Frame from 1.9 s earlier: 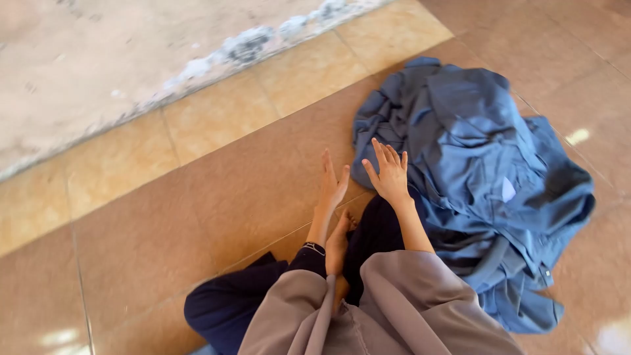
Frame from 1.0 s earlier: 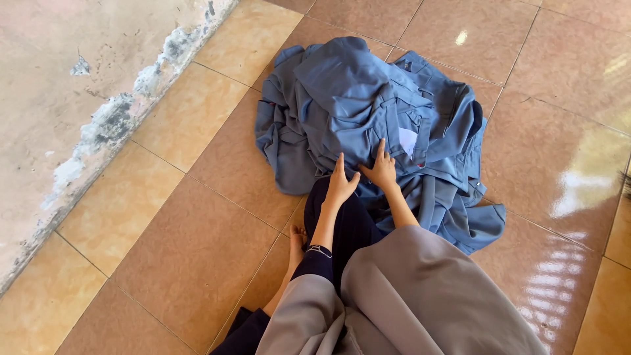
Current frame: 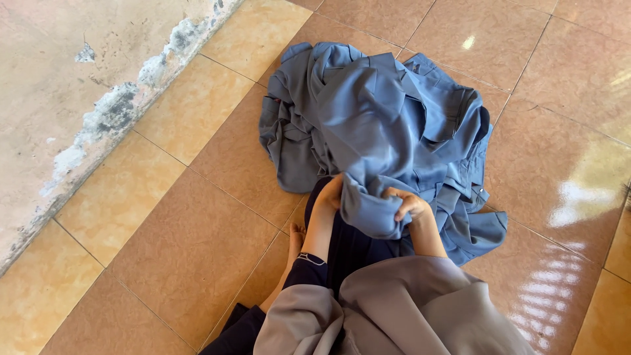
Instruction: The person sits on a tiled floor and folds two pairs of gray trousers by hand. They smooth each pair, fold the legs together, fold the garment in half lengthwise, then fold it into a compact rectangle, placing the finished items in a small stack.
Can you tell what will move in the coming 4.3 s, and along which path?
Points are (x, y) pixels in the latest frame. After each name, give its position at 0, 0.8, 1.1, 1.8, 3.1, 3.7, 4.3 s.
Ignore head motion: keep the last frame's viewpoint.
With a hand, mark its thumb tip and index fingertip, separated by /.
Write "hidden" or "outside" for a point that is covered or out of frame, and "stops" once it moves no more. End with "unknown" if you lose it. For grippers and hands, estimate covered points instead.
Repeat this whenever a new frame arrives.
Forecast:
gray-blue trousers: (375, 138) (369, 146) (352, 153) (247, 193) (187, 256) (183, 255) (201, 242)
left hand: (322, 148)/(358, 159) (332, 163)/(336, 174) (320, 164)/(314, 177) (238, 215)/(218, 238) (218, 302)/(195, 307) (235, 278)/(241, 269) (209, 298)/(190, 300)
right hand: (397, 223)/(389, 205) (380, 164)/(408, 132) (366, 162)/(387, 132) (229, 194)/(227, 173) (241, 255)/(240, 229) (183, 298)/(162, 286) (204, 304)/(180, 291)

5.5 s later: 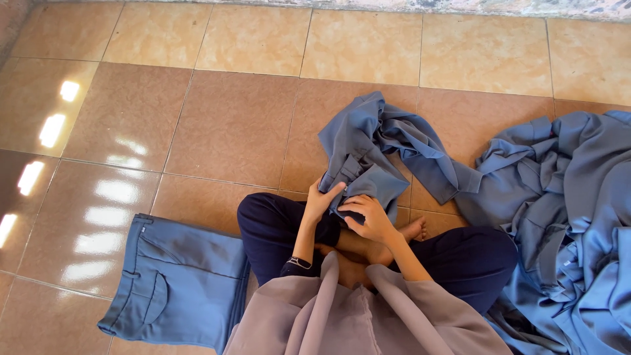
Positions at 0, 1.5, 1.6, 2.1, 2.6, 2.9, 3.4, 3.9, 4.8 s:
gray-blue trousers: (373, 158) (365, 152) (364, 152) (360, 152) (356, 159) (369, 158) (370, 169) (371, 170) (327, 139)
left hand: (349, 184)/(339, 177) (327, 175)/(328, 154) (320, 167)/(324, 148) (328, 189)/(347, 178) (282, 163)/(277, 148) (274, 140)/(267, 130) (357, 185)/(356, 164) (361, 178)/(363, 176) (317, 130)/(317, 134)
right hand: (345, 217)/(338, 211) (345, 174)/(350, 162) (359, 172)/(358, 160) (376, 148)/(391, 117) (430, 124)/(430, 116) (446, 141)/(453, 144) (371, 170)/(380, 167) (371, 183)/(381, 181) (365, 198)/(375, 182)

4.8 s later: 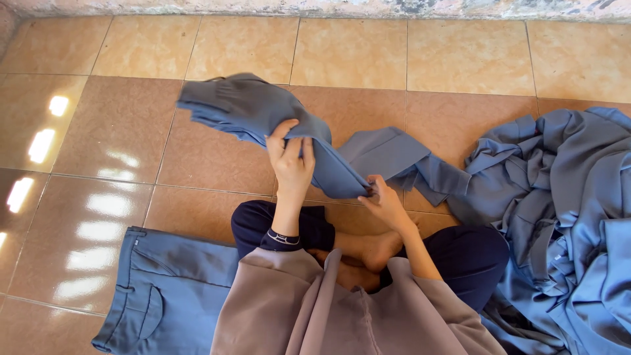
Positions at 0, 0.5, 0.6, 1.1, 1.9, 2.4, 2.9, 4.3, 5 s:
gray-blue trousers: (315, 143) (292, 134) (291, 134) (327, 163) (361, 101) (365, 152) (355, 147) (291, 149) (290, 150)
left hand: (305, 134)/(306, 138) (236, 105)/(244, 109) (227, 105)/(232, 112) (222, 109)/(210, 114) (231, 140)/(224, 131) (295, 193)/(287, 163) (300, 181)/(298, 163) (298, 188)/(283, 163) (300, 190)/(293, 165)
right hand: (357, 199)/(366, 183) (364, 187)/(368, 180) (385, 180)/(384, 176) (448, 172)/(456, 188) (461, 162)/(478, 157) (404, 201)/(408, 197) (425, 198)/(429, 183) (411, 188)/(414, 186) (430, 191)/(438, 187)

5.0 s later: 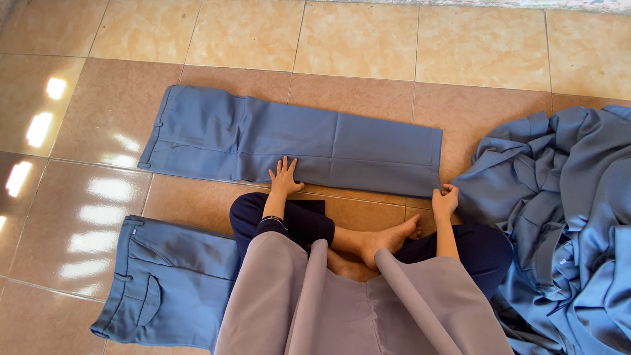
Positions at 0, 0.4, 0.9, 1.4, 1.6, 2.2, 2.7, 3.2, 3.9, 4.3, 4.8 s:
gray-blue trousers: (294, 143) (294, 143) (304, 146) (309, 152) (304, 152) (293, 152) (279, 151) (272, 149) (379, 162) (377, 163) (355, 157)
left hand: (303, 185)/(296, 158) (304, 186)/(297, 159) (326, 190)/(312, 170) (350, 185)/(337, 179) (366, 180)/(361, 184) (358, 176)/(354, 170) (298, 167)/(296, 159) (286, 174)/(267, 164) (294, 165)/(284, 158) (296, 174)/(280, 170) (296, 162)/(286, 154)
right hand: (437, 190)/(445, 186) (427, 190)/(438, 192) (460, 179)/(463, 184) (426, 185)/(428, 175) (404, 190)/(407, 185) (400, 195)/(408, 183) (376, 194)/(384, 187) (359, 190)/(368, 184) (493, 192)/(498, 190) (458, 183)/(466, 179) (411, 165)/(413, 162)

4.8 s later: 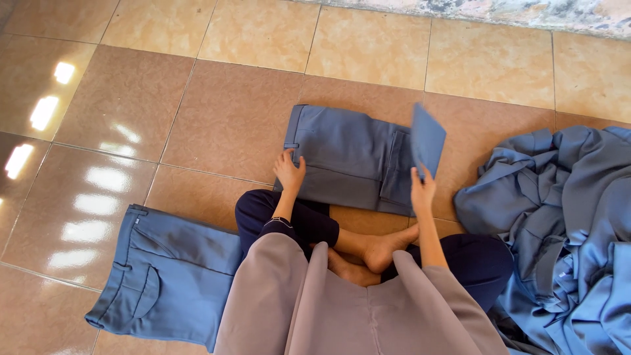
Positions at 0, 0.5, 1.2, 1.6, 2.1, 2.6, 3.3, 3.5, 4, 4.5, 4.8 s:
gray-blue trousers: (360, 158) (349, 159) (326, 154) (331, 155) (368, 154) (365, 148) (347, 135) (346, 137) (349, 142) (358, 147) (358, 149)
left hand: (301, 159)/(292, 150) (355, 168)/(351, 162) (287, 153)/(263, 140) (348, 213)/(344, 177) (305, 163)/(300, 145) (348, 200)/(356, 180) (329, 191)/(328, 185) (320, 189)/(321, 181) (322, 193)/(314, 184) (317, 175)/(307, 171) (311, 176)/(309, 170)
right hand: (415, 168)/(416, 165) (347, 192)/(351, 177) (375, 205)/(367, 177) (367, 199)/(367, 193) (374, 188)/(378, 177) (368, 195)/(378, 183) (385, 179)/(388, 163) (391, 175)/(388, 171) (397, 185)/(396, 181) (396, 167)/(400, 176) (392, 171)/(400, 176)

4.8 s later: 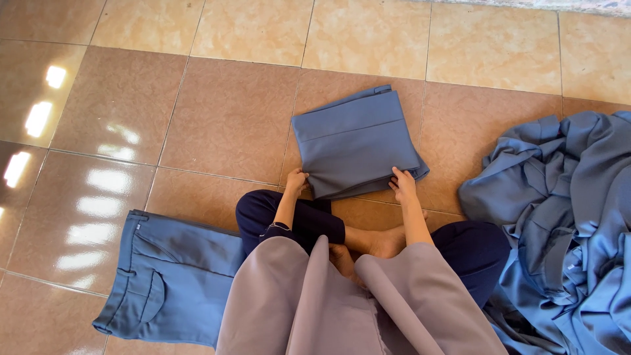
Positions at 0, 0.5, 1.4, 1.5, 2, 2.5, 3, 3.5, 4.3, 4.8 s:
gray-blue trousers: (357, 143) (357, 145) (356, 146) (357, 146) (357, 147) (363, 157) (390, 153) (499, 131) (389, 145) (376, 146)
left hand: (310, 172)/(308, 166) (312, 161)/(305, 160) (318, 167)/(301, 166) (319, 166)/(303, 165) (324, 175)/(311, 168) (334, 178)/(339, 178) (328, 161)/(326, 172) (312, 163)/(315, 165) (338, 173)/(334, 171) (328, 181)/(328, 173)
right hand: (392, 165)/(400, 169) (386, 162)/(394, 166) (402, 162)/(401, 169) (404, 163)/(408, 169) (415, 164)/(432, 155) (390, 179)/(388, 190) (408, 161)/(423, 161) (437, 132)/(456, 118) (396, 172)/(406, 162) (386, 186)/(399, 169)

